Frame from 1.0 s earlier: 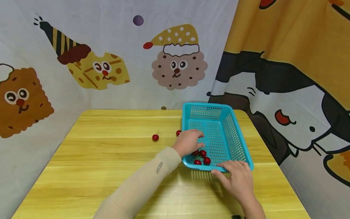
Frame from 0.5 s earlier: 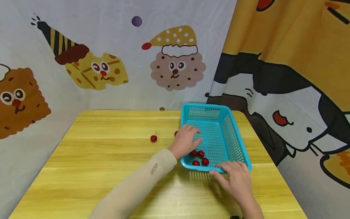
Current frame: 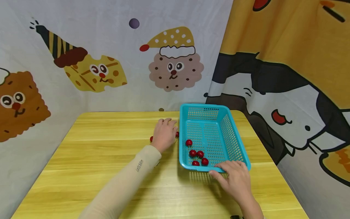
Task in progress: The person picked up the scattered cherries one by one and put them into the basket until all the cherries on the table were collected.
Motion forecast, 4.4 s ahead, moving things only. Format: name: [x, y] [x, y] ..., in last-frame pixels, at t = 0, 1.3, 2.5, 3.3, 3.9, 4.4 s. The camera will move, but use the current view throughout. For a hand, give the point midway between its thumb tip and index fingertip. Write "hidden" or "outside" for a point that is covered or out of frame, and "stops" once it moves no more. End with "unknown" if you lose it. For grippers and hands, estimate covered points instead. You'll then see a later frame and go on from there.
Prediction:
red cherry: [151, 139] hidden [196, 140] [203, 150] [200, 153] [200, 152]
left hand: [178, 125] [163, 142] [202, 141] [209, 153] stops

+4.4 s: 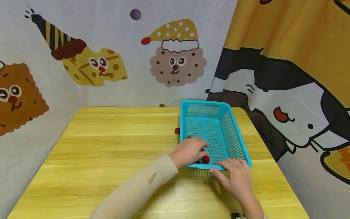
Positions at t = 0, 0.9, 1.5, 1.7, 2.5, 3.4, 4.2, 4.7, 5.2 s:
red cherry: [177, 131] [177, 131] hidden hidden [178, 129] [176, 130] [187, 124] [198, 142] [196, 143]
left hand: [209, 152] [209, 147] [196, 129] [188, 123] [183, 137] [177, 136] [192, 125] [205, 144] [205, 144]

